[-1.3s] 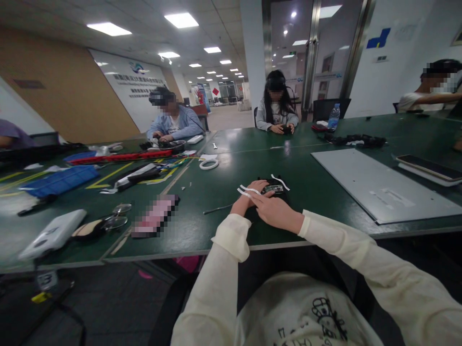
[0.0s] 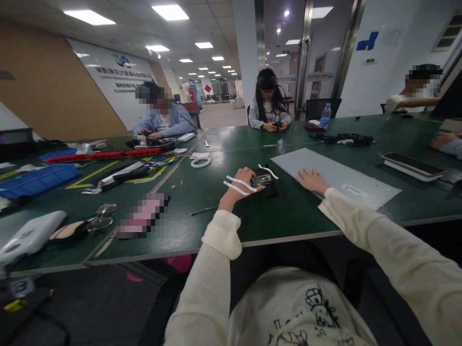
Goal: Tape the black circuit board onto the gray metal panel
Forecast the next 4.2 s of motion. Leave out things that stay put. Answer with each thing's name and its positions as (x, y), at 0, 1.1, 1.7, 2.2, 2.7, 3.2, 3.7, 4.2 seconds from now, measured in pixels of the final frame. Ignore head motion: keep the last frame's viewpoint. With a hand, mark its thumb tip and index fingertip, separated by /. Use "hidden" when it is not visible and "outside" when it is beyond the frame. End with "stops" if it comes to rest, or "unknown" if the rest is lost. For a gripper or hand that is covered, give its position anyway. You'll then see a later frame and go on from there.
gray metal panel: (331, 176) (296, 192) (267, 191) stops
right hand: (298, 177)/(302, 172) (316, 191)/(315, 181) (295, 180)/(289, 172) (294, 180)/(288, 172) (293, 180)/(288, 172) (292, 180)/(287, 172) (284, 176)/(282, 174) (270, 179)/(272, 181)

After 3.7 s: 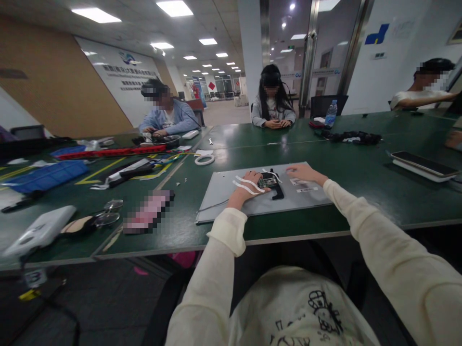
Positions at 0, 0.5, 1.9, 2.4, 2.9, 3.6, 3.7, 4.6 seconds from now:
white tape strip: (249, 183) (249, 183) (253, 182) (250, 178) (261, 177) stops
white tape strip: (244, 187) (244, 188) (249, 186) (246, 185) (258, 182) stops
left hand: (269, 191)/(263, 180) (268, 190)/(262, 180) (264, 182)/(263, 180) (259, 170)/(259, 171) (266, 174)/(267, 169) unknown
right hand: (289, 174)/(286, 172) (274, 177)/(276, 179) (273, 168)/(271, 168) (273, 169)/(271, 167) (275, 175)/(272, 173) (281, 175)/(276, 176) (281, 175)/(277, 176) (286, 176)/(281, 168)

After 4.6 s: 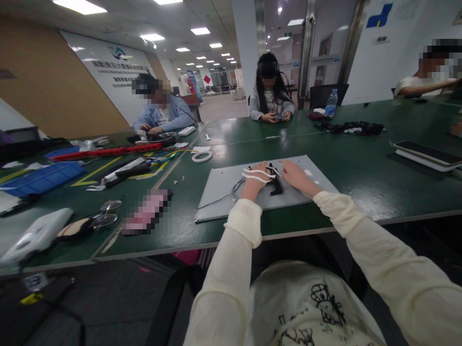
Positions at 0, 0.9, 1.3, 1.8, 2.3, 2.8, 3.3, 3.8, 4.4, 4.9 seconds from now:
white tape strip: (258, 172) (273, 169) (275, 181) (278, 184) (275, 184) hidden hidden hidden hidden (279, 186)
white tape strip: (255, 177) (242, 172) (249, 189) (252, 191) (255, 172) (254, 171) (255, 179) (249, 179) (241, 177) (244, 181)
left hand: (267, 170)/(266, 165) (254, 154)/(262, 166) (266, 180)/(268, 176) (268, 187)/(265, 181) (266, 167)/(266, 159) (267, 170)/(267, 168) (265, 167)/(265, 167) (259, 169)/(259, 170) (229, 166)/(232, 162) (238, 176)/(242, 174)
right hand: (284, 170)/(280, 162) (286, 164)/(288, 171) (281, 176)/(287, 179) (284, 182)/(291, 180) (282, 180)/(278, 172) (285, 181)/(278, 175) (273, 181)/(264, 176) (265, 178)/(262, 179) (247, 181)/(246, 181) (245, 190)/(246, 192)

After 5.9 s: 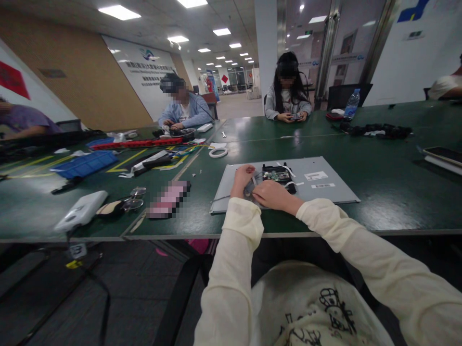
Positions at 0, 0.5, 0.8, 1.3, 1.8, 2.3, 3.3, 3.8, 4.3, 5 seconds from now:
black circuit board: (278, 175) (278, 175) (278, 175) (278, 175) (278, 175) (278, 175) (278, 175) (280, 172) (313, 160) (351, 158)
gray metal panel: (284, 183) (284, 183) (284, 183) (284, 183) (284, 183) (284, 183) (284, 183) (287, 178) (324, 170) (369, 167)
white tape strip: (289, 169) (289, 169) (289, 169) (289, 169) (289, 169) (289, 169) (289, 169) (292, 166) (327, 158) (368, 158)
white tape strip: (294, 184) (294, 184) (294, 184) (294, 184) (294, 184) (294, 184) (294, 184) (295, 180) (323, 171) (363, 171)
white tape strip: (254, 182) (255, 183) (254, 183) (254, 183) (254, 182) (254, 182) (254, 182) (256, 172) (295, 154) (333, 151)
right hand: (254, 196)/(257, 198) (253, 199)/(249, 196) (252, 200)/(248, 195) (254, 198)/(248, 195) (252, 201)/(246, 195) (251, 201)/(246, 196) (255, 219)/(246, 195) (253, 201)/(248, 181) (278, 169)/(284, 156) (320, 167)/(311, 161)

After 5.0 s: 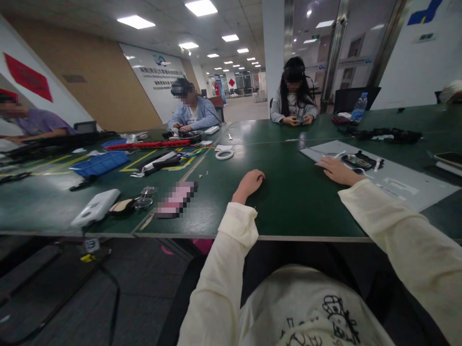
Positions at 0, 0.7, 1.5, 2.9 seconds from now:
black circuit board: (359, 162) (360, 162) (374, 166) (380, 164)
gray metal panel: (377, 172) (379, 173) (391, 178) (396, 176)
white tape strip: (376, 162) (377, 163) (391, 170) (397, 168)
white tape strip: (339, 155) (340, 155) (351, 158) (359, 155)
right hand: (326, 171)/(317, 165) (327, 170)/(322, 167) (335, 167)/(330, 164) (342, 165)/(340, 162)

